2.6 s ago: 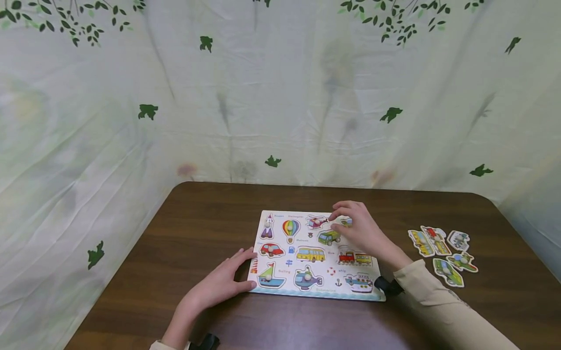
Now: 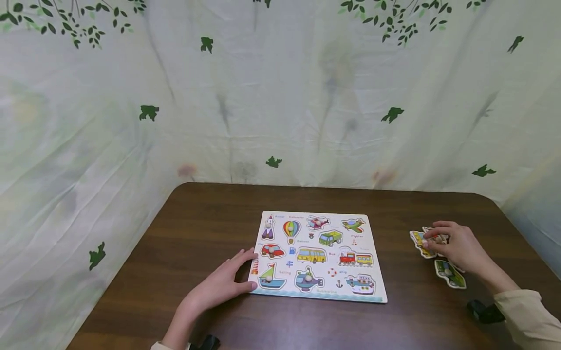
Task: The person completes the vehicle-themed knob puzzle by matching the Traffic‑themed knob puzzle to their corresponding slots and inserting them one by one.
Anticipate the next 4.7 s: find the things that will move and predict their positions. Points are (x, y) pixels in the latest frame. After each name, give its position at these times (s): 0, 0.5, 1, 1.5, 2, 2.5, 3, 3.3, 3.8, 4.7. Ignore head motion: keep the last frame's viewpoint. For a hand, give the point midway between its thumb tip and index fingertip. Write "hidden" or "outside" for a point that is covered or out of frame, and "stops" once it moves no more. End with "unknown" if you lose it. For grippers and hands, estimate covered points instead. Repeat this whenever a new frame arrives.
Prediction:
yellow bus puzzle piece: (422, 244) (422, 244) (419, 242) (411, 238) (400, 235) (385, 236) (369, 239) (364, 240) (353, 240) (334, 244)
right hand: (414, 241) (412, 243) (411, 242) (403, 237) (392, 234) (378, 236) (365, 240) (359, 242) (347, 243) (327, 248)

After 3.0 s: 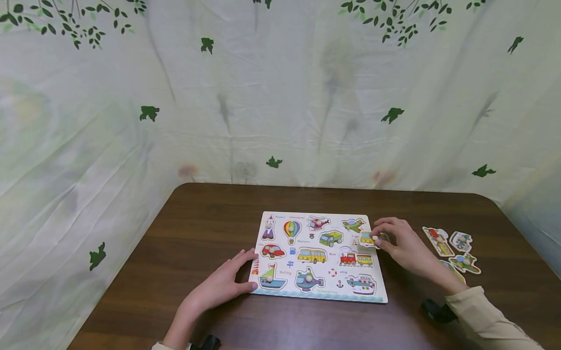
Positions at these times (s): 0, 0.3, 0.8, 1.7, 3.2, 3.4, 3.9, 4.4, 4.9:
yellow bus puzzle piece: (369, 239) (364, 240) (353, 241) (334, 244) (308, 255) stops
right hand: (366, 240) (359, 242) (348, 243) (328, 248) (302, 255) (301, 255) (305, 252) (326, 247) (347, 251)

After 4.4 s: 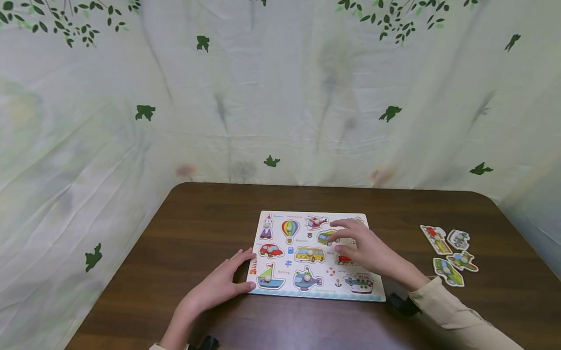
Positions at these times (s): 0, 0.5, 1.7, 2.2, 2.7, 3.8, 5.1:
right hand: (324, 247) (345, 250) (396, 261) (422, 264) (438, 270) stops

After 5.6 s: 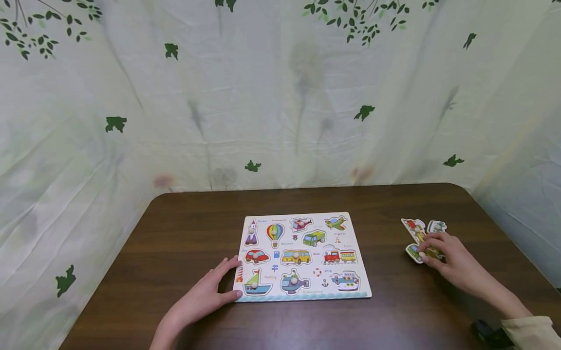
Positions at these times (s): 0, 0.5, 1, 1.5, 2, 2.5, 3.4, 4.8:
green truck puzzle piece: (421, 254) (406, 248) (395, 244) (381, 243) (369, 241) (359, 240) (343, 236) (322, 236)
right hand: (412, 257) (398, 252) (387, 247) (373, 246) (360, 243) (351, 243) (334, 238) (311, 238)

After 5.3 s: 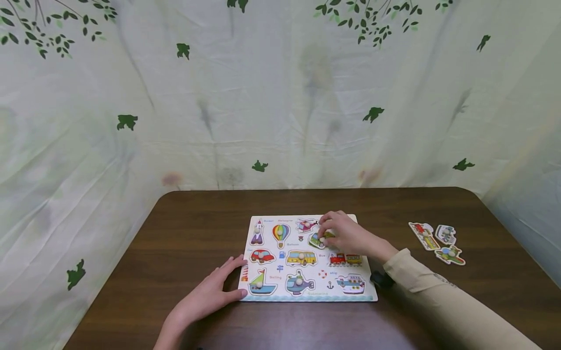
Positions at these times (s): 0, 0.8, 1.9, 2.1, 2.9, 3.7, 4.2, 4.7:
right hand: (313, 243) (311, 241) (317, 236) (322, 235) (361, 234) (403, 243) (426, 246) (441, 249)

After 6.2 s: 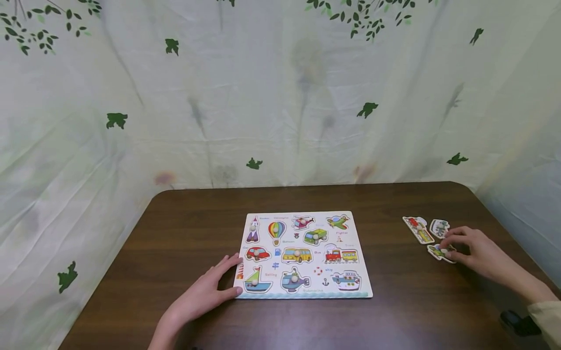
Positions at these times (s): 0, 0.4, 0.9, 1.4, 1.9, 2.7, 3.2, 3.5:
green and yellow airplane puzzle piece: (442, 253) (439, 250) (430, 243) (419, 239) (413, 235) (394, 232) (384, 227) (375, 225)
right hand: (435, 253) (433, 251) (422, 245) (411, 239) (402, 237) (385, 233) (377, 228) (368, 225)

